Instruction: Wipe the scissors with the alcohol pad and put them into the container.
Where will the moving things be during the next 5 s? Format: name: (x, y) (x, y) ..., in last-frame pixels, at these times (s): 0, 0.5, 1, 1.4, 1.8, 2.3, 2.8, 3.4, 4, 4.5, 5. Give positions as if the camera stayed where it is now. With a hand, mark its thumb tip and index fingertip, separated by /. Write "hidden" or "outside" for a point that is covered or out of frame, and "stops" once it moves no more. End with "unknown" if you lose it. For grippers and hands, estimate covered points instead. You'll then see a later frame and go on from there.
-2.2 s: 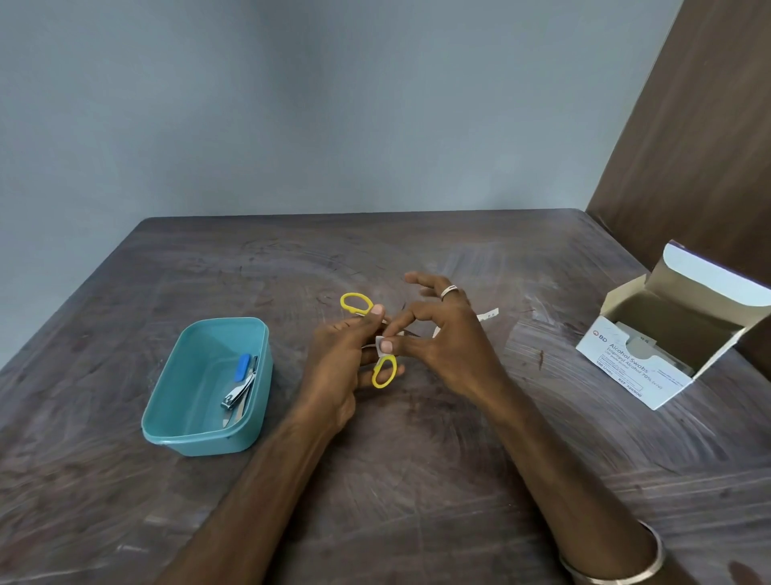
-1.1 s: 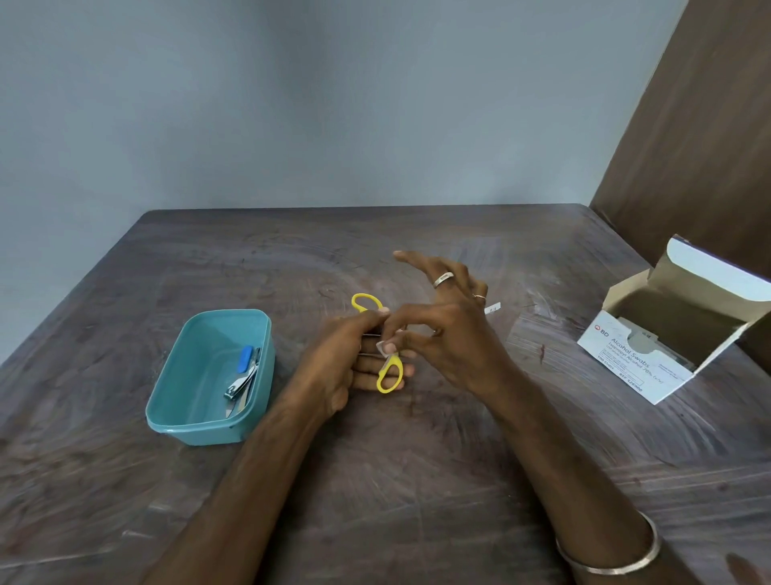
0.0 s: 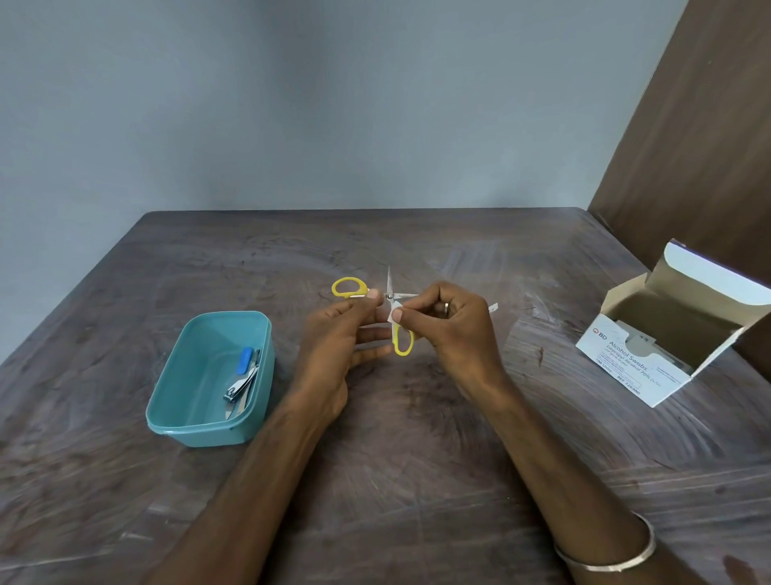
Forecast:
small yellow-handled scissors: (388, 299) (403, 296) (413, 313) (411, 311) (405, 294) (403, 295) (412, 306) (422, 308) (415, 286) (418, 287) (413, 275)
white alcohol pad: (394, 312) (409, 306) (406, 304) (406, 302) (400, 308) (410, 306) (419, 303) (459, 274) (414, 306) (396, 312) (408, 311)
left hand: (376, 293)/(390, 305) (386, 314)/(376, 284) (387, 318)/(388, 306) (382, 317)/(385, 306) (385, 319)/(381, 302) (385, 320)/(381, 304) (405, 331)/(393, 312) (399, 324)/(409, 342) (392, 307)/(407, 319) (391, 308)/(410, 316) (393, 315)/(406, 304)
right hand: (395, 315)/(406, 315) (411, 307)/(422, 309) (403, 302)/(416, 305) (405, 301)/(415, 301) (398, 309)/(403, 305) (387, 326)/(394, 319) (420, 291)/(427, 297) (463, 261)/(470, 268) (411, 297)/(423, 299) (390, 312)/(403, 309) (404, 307)/(416, 309)

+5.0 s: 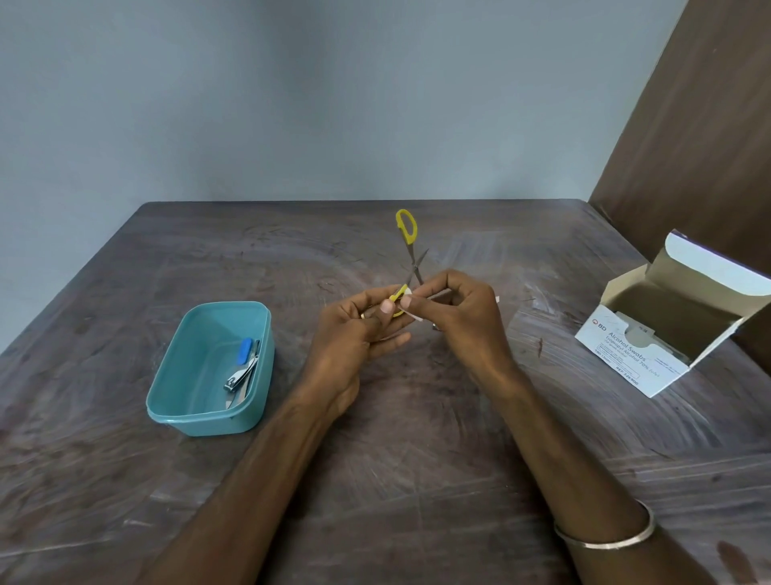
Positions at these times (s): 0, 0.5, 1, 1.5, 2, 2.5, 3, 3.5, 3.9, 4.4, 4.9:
small yellow-handled scissors: (413, 265) (428, 272) (404, 282) (397, 281) (404, 287) (396, 276) (383, 280) (375, 275) (378, 283) (394, 288) (390, 308)
white alcohol pad: (408, 302) (408, 319) (405, 322) (405, 313) (408, 319) (406, 316) (400, 307) (394, 299) (395, 318) (410, 294) (415, 290)
left hand: (393, 305)/(406, 295) (399, 309)/(411, 297) (394, 305)/(404, 293) (386, 300)/(390, 293) (396, 307)/(406, 302) (398, 307)/(394, 287) (398, 308)/(383, 284) (389, 298)/(377, 275) (383, 306)/(387, 281) (384, 288)/(384, 276) (379, 286)/(384, 291)
right hand: (404, 297)/(416, 299) (396, 303)/(421, 302) (396, 301)/(409, 293) (405, 312)/(414, 288) (403, 304)/(428, 280) (400, 299)/(415, 298) (397, 297)/(410, 296) (395, 299)/(407, 283) (395, 329)/(395, 293) (403, 296)/(406, 286) (427, 284)/(419, 273)

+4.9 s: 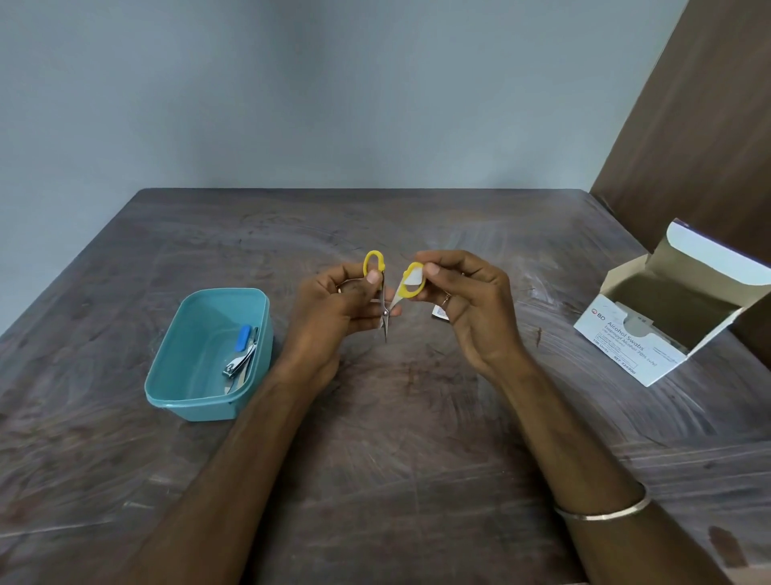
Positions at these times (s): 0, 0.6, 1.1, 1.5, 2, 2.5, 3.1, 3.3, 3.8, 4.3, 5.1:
small yellow-handled scissors: (389, 296) (382, 289) (387, 312) (395, 321) (382, 325) (409, 274) (400, 279) (397, 284) (398, 289) (387, 280) (376, 269)
white alcohol pad: (414, 277) (423, 274) (422, 263) (401, 302) (409, 319) (444, 277) (429, 275) (427, 269) (411, 259) (411, 280) (394, 297)
left hand: (378, 273)/(383, 279) (364, 265)/(371, 270) (386, 282)/(388, 281) (394, 307)/(385, 273) (376, 307)/(384, 294) (382, 270)/(402, 279) (395, 283)/(396, 281) (395, 291)/(396, 297) (402, 298)/(405, 303) (389, 287)/(392, 295) (384, 279)/(383, 285)
right hand: (426, 271)/(419, 260) (432, 261)/(430, 268) (428, 268)/(435, 257) (408, 298)/(400, 293) (393, 317)/(392, 291) (445, 255)/(449, 258) (435, 259)/(441, 270) (435, 259)/(436, 261) (419, 271)/(420, 251) (416, 280)/(423, 269) (396, 295)/(407, 289)

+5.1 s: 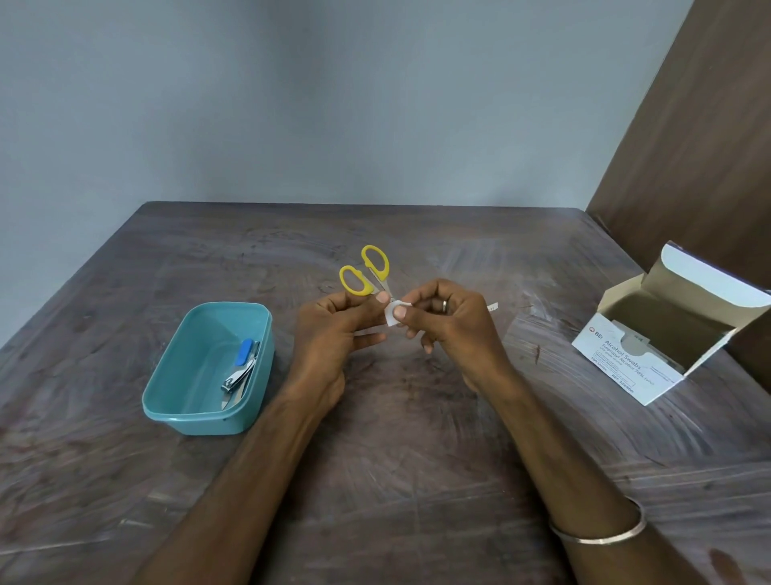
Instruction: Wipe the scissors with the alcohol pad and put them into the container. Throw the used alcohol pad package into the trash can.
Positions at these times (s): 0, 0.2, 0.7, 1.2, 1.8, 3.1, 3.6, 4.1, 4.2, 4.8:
small yellow-handled scissors: (378, 286) (373, 284) (378, 283) (340, 267) (249, 300) (243, 365) stops
white alcohol pad: (395, 314) (396, 316) (390, 326) (407, 307) (473, 266) (459, 305) (450, 280) (445, 281) (442, 281) (426, 302)
torn alcohol pad package: (492, 308) (492, 308) (492, 308) (492, 308) (492, 308) (492, 308) (404, 332) (419, 331) (424, 334) (426, 341)
left hand: (386, 296)/(385, 302) (378, 292)/(378, 299) (378, 298)/(383, 288) (348, 285)/(342, 267) (256, 321)/(246, 296) (418, 319)/(400, 309) (399, 322)/(398, 326) (418, 326)/(418, 320) (422, 329)/(422, 321) (432, 323)/(421, 303)
right hand: (398, 311)/(409, 306) (400, 315)/(409, 308) (394, 326)/(401, 317) (411, 308)/(420, 300) (479, 266)/(483, 261) (461, 303)/(464, 299) (455, 278)/(457, 274) (448, 280)/(446, 278) (443, 280)/(444, 281) (432, 295)/(428, 299)

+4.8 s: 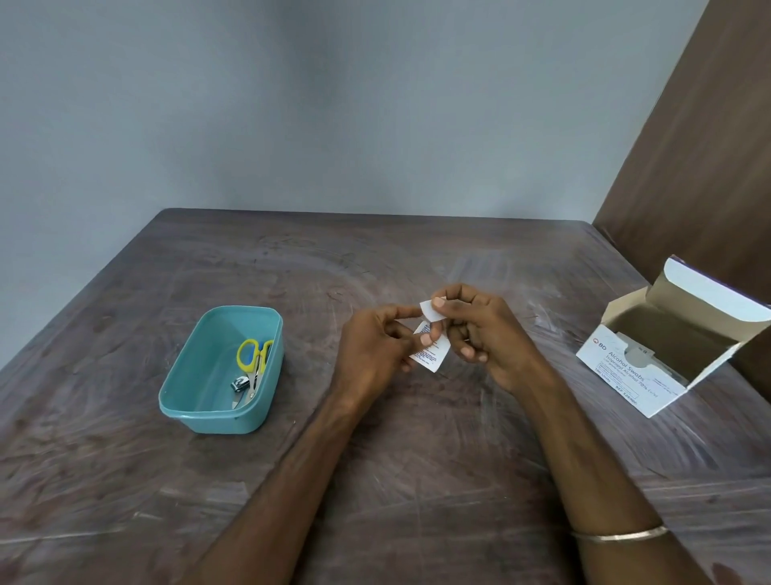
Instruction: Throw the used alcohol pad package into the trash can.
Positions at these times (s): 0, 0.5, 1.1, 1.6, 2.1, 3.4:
white alcohol pad: (431, 310) (446, 300) hidden hidden hidden hidden
torn alcohol pad package: (431, 347) (428, 333) (415, 336) (409, 339) (429, 348) hidden
left hand: (437, 331)/(427, 310) (423, 326)/(420, 312) (413, 308)/(413, 311) (408, 317)/(404, 310) (421, 327)/(415, 319) outside
right hand: (437, 303)/(433, 307) (447, 294)/(449, 294) (427, 323)/(432, 318) (421, 335)/(428, 327) (425, 341)/(433, 314) outside

